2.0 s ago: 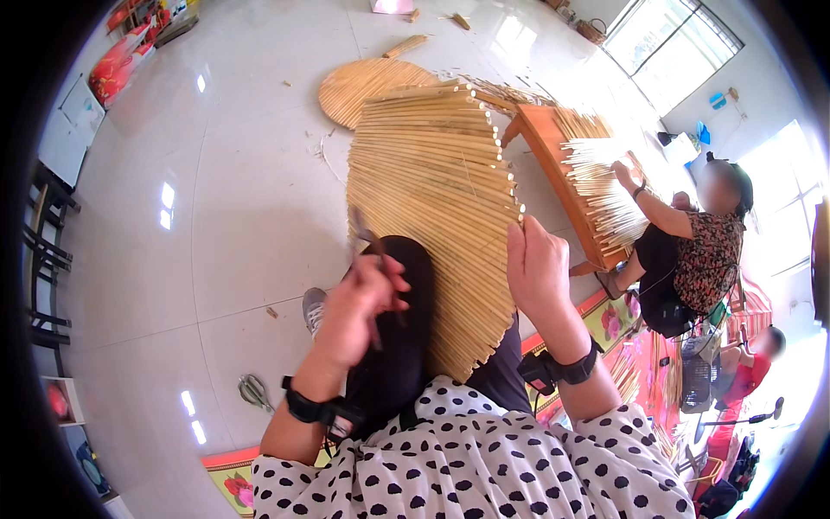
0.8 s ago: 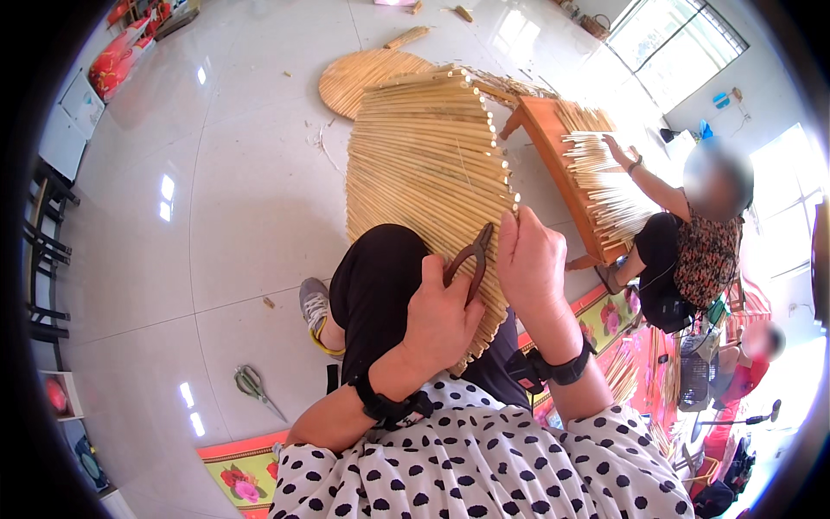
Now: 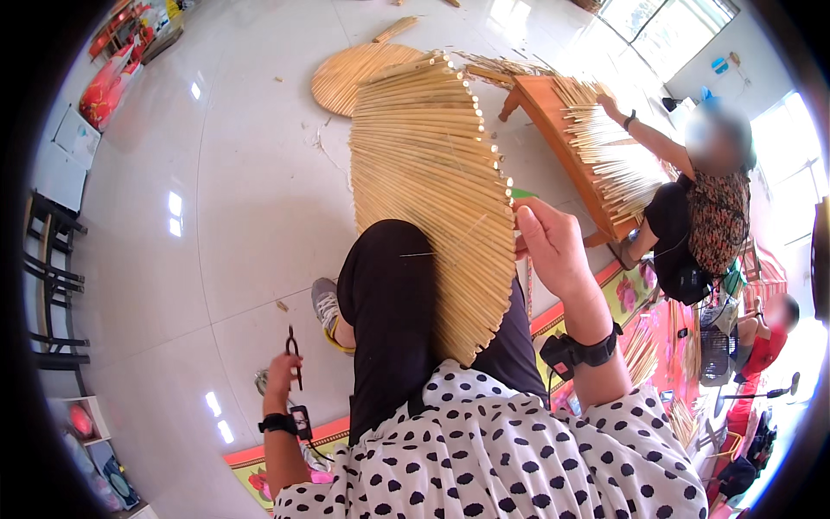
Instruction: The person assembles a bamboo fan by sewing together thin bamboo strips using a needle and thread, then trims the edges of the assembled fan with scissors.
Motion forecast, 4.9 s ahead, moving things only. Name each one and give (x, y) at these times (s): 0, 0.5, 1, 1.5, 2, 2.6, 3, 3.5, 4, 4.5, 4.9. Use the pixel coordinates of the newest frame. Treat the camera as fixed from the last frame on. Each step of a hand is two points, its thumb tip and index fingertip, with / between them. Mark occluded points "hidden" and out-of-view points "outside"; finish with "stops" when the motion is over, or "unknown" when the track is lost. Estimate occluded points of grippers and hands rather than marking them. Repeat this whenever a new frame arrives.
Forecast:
dark metal pliers: (293, 356) (309, 379) stops
needle with white thread: (431, 253) (431, 253) (463, 231) (483, 218) (469, 217) (467, 213) (461, 218) (469, 224) (465, 235) (485, 214) (486, 211)
left hand: (293, 358)/(298, 365) (293, 385)/(286, 389) (464, 239)/(456, 217) (449, 220)/(444, 217) (435, 225)/(433, 216) (455, 215)/(446, 219) (460, 235)/(448, 221) (485, 249)/(465, 233) (475, 266)/(458, 240) (434, 248)/(431, 213) (442, 266)/(448, 242)
right hand: (520, 208)/(506, 213) (511, 238)/(502, 239) (501, 246)/(511, 213) (481, 239)/(485, 215) (478, 234)/(477, 232) (521, 220)/(509, 218) (534, 226)/(517, 219) (537, 227)/(524, 223) (533, 237)/(514, 233) (520, 227)/(512, 223) (516, 225)/(512, 223)

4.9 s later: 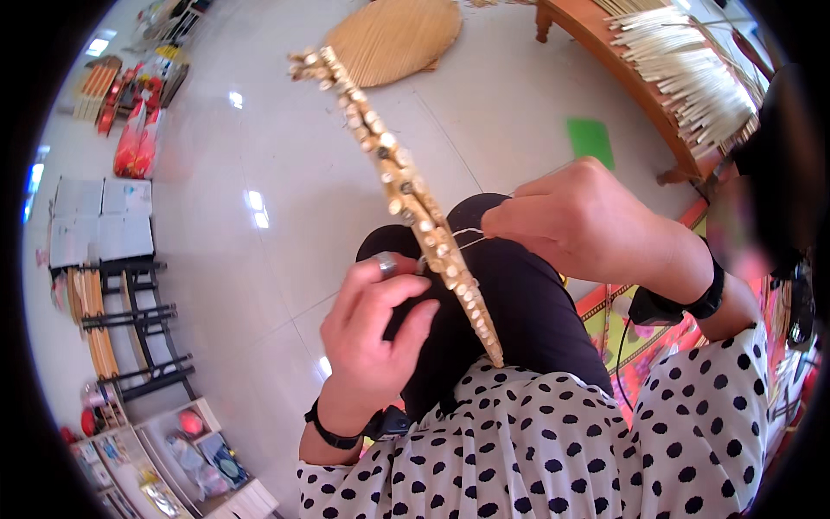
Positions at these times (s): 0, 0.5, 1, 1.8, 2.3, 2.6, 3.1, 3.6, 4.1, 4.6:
bamboo strip fan: (412, 201) (409, 203) (426, 194) (409, 189) (413, 193) (412, 191) (409, 193) (404, 193) (384, 222) (373, 234)
needle with white thread: (460, 237) (427, 264) (461, 249) (469, 242) (459, 242) (464, 240) (455, 239) (421, 248) (398, 303) (385, 336)
left hand: (429, 301)/(420, 284) (387, 283)/(377, 269) (438, 263)/(434, 250) (473, 306)/(450, 305) (459, 281)/(456, 268) (454, 284)/(455, 270) (459, 282)/(459, 263) (429, 291)/(417, 289) (409, 320)/(393, 319) (371, 340)/(359, 338)
right hand: (523, 233)/(515, 233) (530, 228)/(516, 226) (545, 213)/(530, 213) (549, 209)/(534, 203) (560, 253)/(536, 190) (529, 290)/(517, 243) (518, 295)/(513, 237) (514, 294)/(503, 253) (438, 322)/(456, 293) (439, 317)/(435, 303)

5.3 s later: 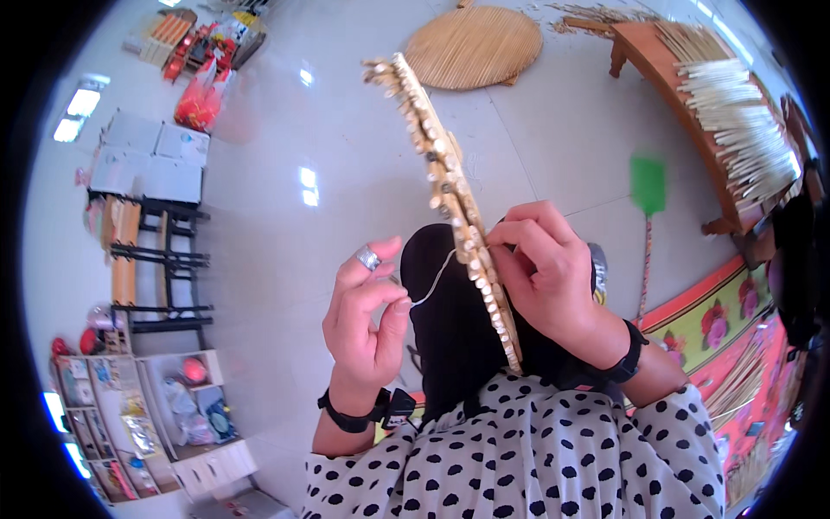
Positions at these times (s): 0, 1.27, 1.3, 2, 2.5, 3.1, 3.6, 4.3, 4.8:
bamboo strip fan: (451, 201) (465, 190) (466, 189) (464, 185) (472, 189) (471, 194) (460, 189) stops
needle with white thread: (428, 288) (481, 253) (486, 249) (506, 241) (393, 248) (468, 250) (422, 253) (383, 263) (434, 285)
left hand: (405, 292)/(397, 287) (444, 257)/(443, 255) (451, 256)/(451, 254) (496, 250)/(487, 234) (318, 253)/(332, 247) (473, 264)/(460, 229) (381, 250)/(392, 259) (360, 259)/(374, 271) (422, 363)/(432, 315)
right hand: (501, 246)/(497, 233) (580, 238)/(558, 235) (581, 240)/(559, 237) (573, 246)/(536, 238) (550, 254)/(531, 245) (558, 247)/(537, 241) (547, 240)/(533, 237) (524, 244)/(531, 222) (530, 242)/(540, 233)

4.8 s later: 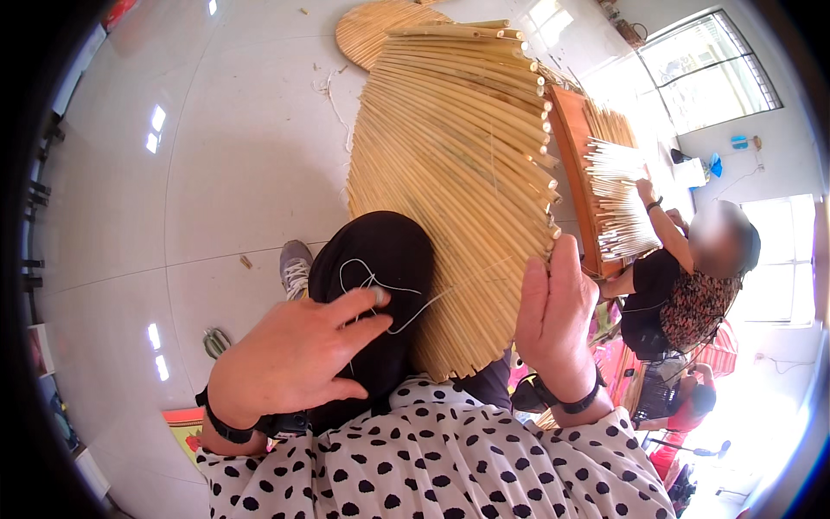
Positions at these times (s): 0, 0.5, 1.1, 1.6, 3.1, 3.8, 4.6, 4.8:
bamboo strip fan: (458, 192) (457, 191) (460, 179) (457, 177) (468, 200) (469, 202) (462, 185) (500, 190)
needle with white thread: (383, 288) (471, 277) (368, 271) (365, 267) hidden hidden (449, 277) (476, 286)
left hand: (362, 383)/(381, 325) (479, 289)/(466, 280) (493, 231)/(473, 274) (490, 201)/(460, 243) (470, 287)/(449, 289) (433, 301)/(417, 295) (433, 306)/(410, 307) (495, 308)/(427, 280)
right hand: (530, 264)/(544, 259) (523, 266)/(537, 266) (517, 271)/(534, 266) (508, 273)/(526, 249) (478, 337)/(501, 265) (490, 352)/(502, 283) (498, 366)/(499, 294) (516, 334)/(519, 263)

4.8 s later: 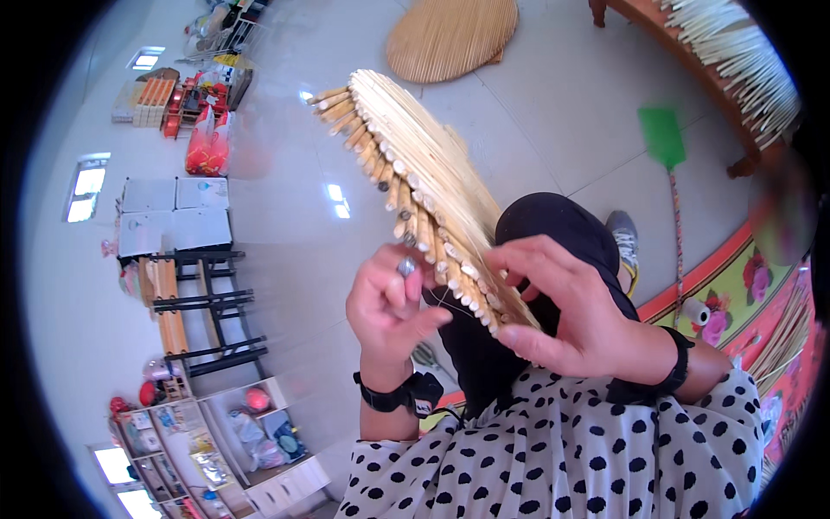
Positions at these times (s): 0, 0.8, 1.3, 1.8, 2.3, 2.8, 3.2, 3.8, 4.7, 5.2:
bamboo strip fan: (428, 208) (425, 202) (441, 194) (439, 190) (449, 212) (451, 212) (449, 206) (467, 203) (451, 206) (434, 211)
needle with white thread: (444, 298) (424, 245) (390, 300) (424, 238) (427, 276) (479, 276) (475, 273) (494, 264) (458, 277) (400, 303)
left hand: (450, 318)/(396, 305) (402, 225)/(428, 261) (401, 231)/(447, 264) (401, 223)/(441, 249) (418, 305)/(412, 300) (457, 315)/(453, 310) (450, 314)/(445, 311) (452, 317)/(450, 313) (442, 322)/(436, 323) (294, 369)/(298, 363)
right hand: (505, 336)/(499, 258) (491, 233)/(521, 240) (505, 223)/(520, 218) (504, 222)/(530, 219) (497, 212)/(523, 211) (498, 211)/(530, 216) (505, 220)/(534, 223) (519, 200)/(553, 207) (511, 221)/(537, 229) (479, 237)/(506, 236)

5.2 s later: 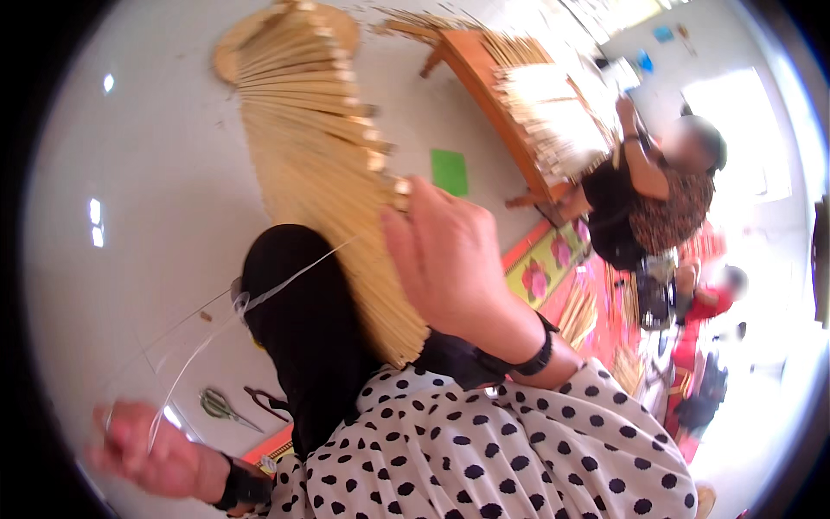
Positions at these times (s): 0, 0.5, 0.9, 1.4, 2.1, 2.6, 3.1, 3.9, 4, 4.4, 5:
bamboo strip fan: (331, 182) (360, 146) (363, 143) (360, 144) (362, 144) (367, 141) (325, 184) (330, 171) stops
needle with white thread: (227, 322) (354, 302) (349, 306) (337, 314) (325, 316) (338, 302) (349, 275) (364, 241) stops
left hand: (114, 443)/(114, 432) outside/(571, 511) (631, 415)/(631, 398) (618, 441)/(618, 422) (611, 461)/(613, 436) (600, 512)/(609, 476) unknown
right hand: (389, 214)/(416, 216) (367, 220)/(398, 220) (368, 218)/(398, 215) (367, 217)/(401, 216) (369, 219)/(401, 215) (372, 214)/(405, 214) (393, 218)/(420, 219) (428, 207)/(427, 200) (428, 208)/(428, 202) stops

